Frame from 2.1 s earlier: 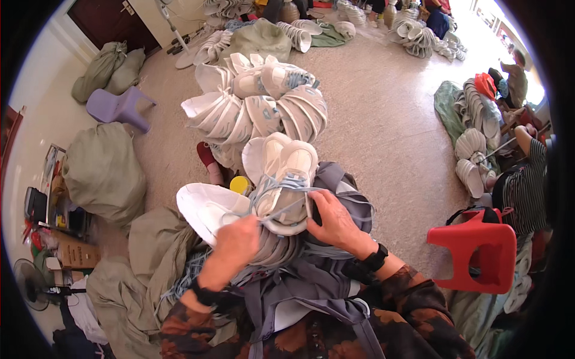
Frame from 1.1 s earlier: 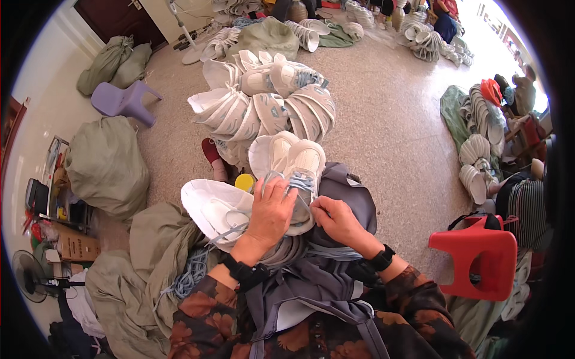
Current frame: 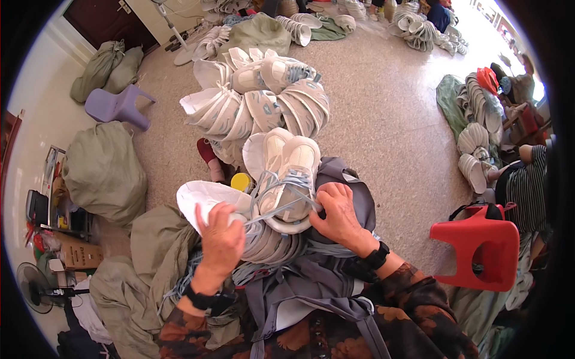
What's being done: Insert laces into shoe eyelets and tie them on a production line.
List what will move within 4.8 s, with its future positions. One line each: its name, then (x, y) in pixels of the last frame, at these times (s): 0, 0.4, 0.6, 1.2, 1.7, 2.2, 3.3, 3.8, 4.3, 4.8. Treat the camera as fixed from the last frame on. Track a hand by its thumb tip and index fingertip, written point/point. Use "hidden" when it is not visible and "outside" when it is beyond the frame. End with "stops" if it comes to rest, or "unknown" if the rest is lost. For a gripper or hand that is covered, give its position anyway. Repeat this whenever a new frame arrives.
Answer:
left hand: (243, 231)/(240, 230) (222, 256)/(219, 254) (230, 269)/(229, 265) (283, 212)/(274, 194) (281, 195)/(280, 183) (281, 197)/(279, 189) (280, 184)/(279, 180) (282, 188)/(281, 191) (272, 173)/(272, 171) (278, 179)/(277, 177)
right hand: (314, 212)/(321, 206) (314, 212)/(316, 189) (314, 212)/(316, 189) (311, 213)/(312, 187) (293, 198)/(289, 187) (391, 200)/(392, 199) (317, 210)/(316, 195) (319, 207)/(317, 201) (323, 210)/(322, 206) (354, 199)/(355, 200)

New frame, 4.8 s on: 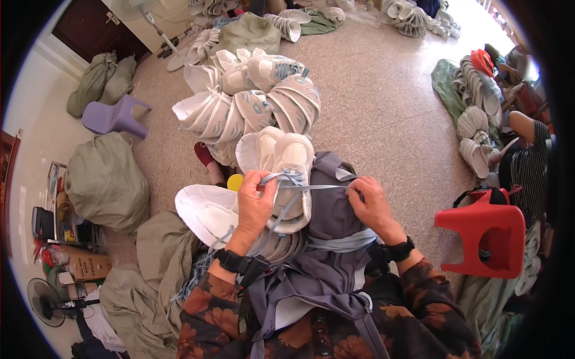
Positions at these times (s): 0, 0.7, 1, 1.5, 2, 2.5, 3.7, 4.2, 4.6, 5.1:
light blue shoelace: (292, 183) (292, 179) (297, 181) (292, 182) (292, 183) (297, 186) (263, 192) (294, 186) (306, 178) (290, 186)
left hand: (272, 177)/(272, 175) (277, 186)/(273, 183) (279, 186)/(274, 182) (277, 196)/(272, 178) (283, 221)/(278, 208) (288, 210)/(291, 202) (290, 186)/(294, 183) (299, 197)/(295, 184) (294, 194)/(290, 182) (306, 209)/(301, 189)
right hand: (351, 192)/(353, 193) (369, 168)/(369, 167) (396, 197)/(398, 196) (336, 191)/(334, 185) (318, 188)/(320, 185) (319, 202)/(322, 202) (280, 193)/(278, 195) (323, 200)/(327, 203) (392, 204)/(394, 205) (309, 196)/(309, 198)

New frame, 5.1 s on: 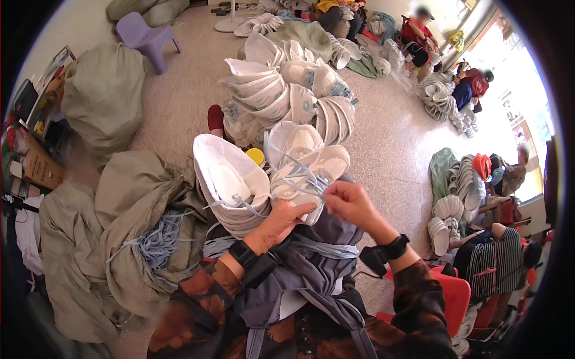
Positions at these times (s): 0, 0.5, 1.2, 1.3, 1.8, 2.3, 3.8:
light blue shoelace: (311, 180) (311, 186) (305, 184) (305, 184) (297, 183) (294, 182) (311, 188)
left hand: (313, 207)/(312, 189) (309, 197)/(306, 184) (310, 205)/(306, 186) (310, 200)/(306, 184) (306, 192)/(306, 184) (305, 195)/(305, 185) (302, 195)/(304, 186)
right hand: (325, 196)/(322, 198) (331, 222)/(333, 223) (325, 170)/(322, 172) (320, 178)/(320, 177) (317, 196)/(315, 194) (311, 197)/(313, 195) (372, 241)/(377, 247)

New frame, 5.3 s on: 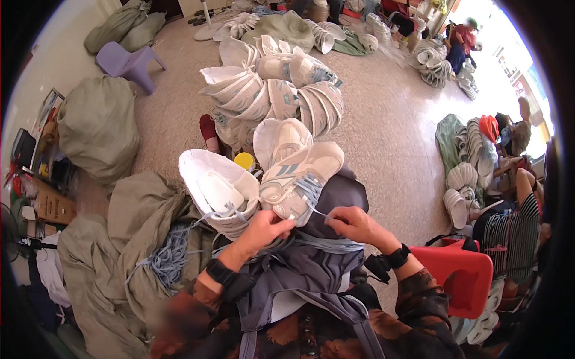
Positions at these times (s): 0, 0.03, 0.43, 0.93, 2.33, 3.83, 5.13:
left hand: (290, 214)/(292, 210) (289, 222)/(292, 222) (296, 228)/(297, 223) (286, 218)/(279, 205) (289, 196)/(295, 190) (297, 200)/(299, 191) (297, 201)/(301, 194)
right hand: (331, 222)/(333, 226) (329, 223)/(331, 228) (311, 215)/(311, 223) (402, 198)/(394, 202) (314, 202)/(312, 203) (316, 207)/(318, 210) (317, 206)/(319, 210)

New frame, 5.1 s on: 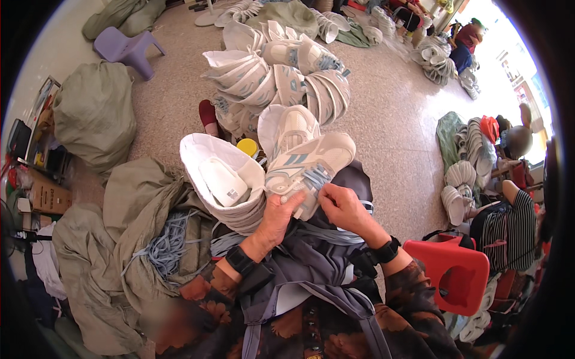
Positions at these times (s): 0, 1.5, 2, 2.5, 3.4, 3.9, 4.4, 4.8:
light blue shoelace: (316, 180) (311, 174) (309, 181) (302, 184) (309, 171) (310, 170) (308, 168) (314, 167)
left hand: (303, 190)/(307, 183) (310, 204)/(310, 187) (305, 200)/(302, 185) (279, 198)/(275, 181) (252, 156)/(261, 155) (221, 161)/(217, 136) (283, 173)/(288, 161) (301, 193)/(302, 182)
right hand: (323, 196)/(324, 200) (314, 186)/(318, 183) (306, 125)/(304, 130) (322, 169)/(318, 172) (309, 204)/(324, 178) (310, 202)/(325, 178) (330, 208)/(337, 213) (410, 179)/(405, 196)

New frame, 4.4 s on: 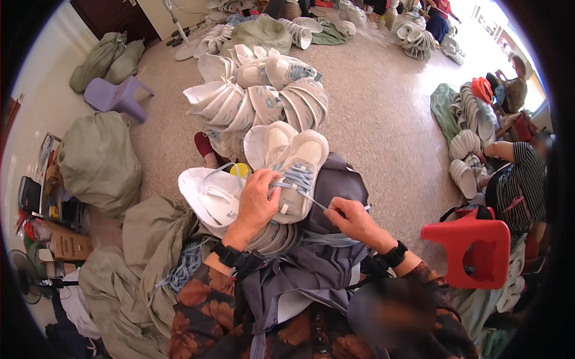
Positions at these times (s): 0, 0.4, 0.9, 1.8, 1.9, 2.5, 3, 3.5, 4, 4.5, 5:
left hand: (275, 189)/(277, 177) (294, 204)/(292, 194) (308, 211)/(303, 206) (306, 211)/(303, 203) (305, 211)/(303, 202) (308, 204)/(309, 200) (302, 204)/(303, 196) (302, 200)/(305, 190) (303, 193)/(305, 188) (207, 216)/(211, 215) (282, 204)/(281, 191)
right hand: (326, 212)/(334, 216) (397, 167)/(395, 186) (471, 166)/(465, 165) (326, 204)/(325, 206) (326, 201)/(325, 204) (317, 200)/(314, 203) (318, 195)/(318, 194) (315, 193)/(317, 190) (306, 214)/(312, 188) (310, 205)/(314, 182) (314, 190)/(314, 187)

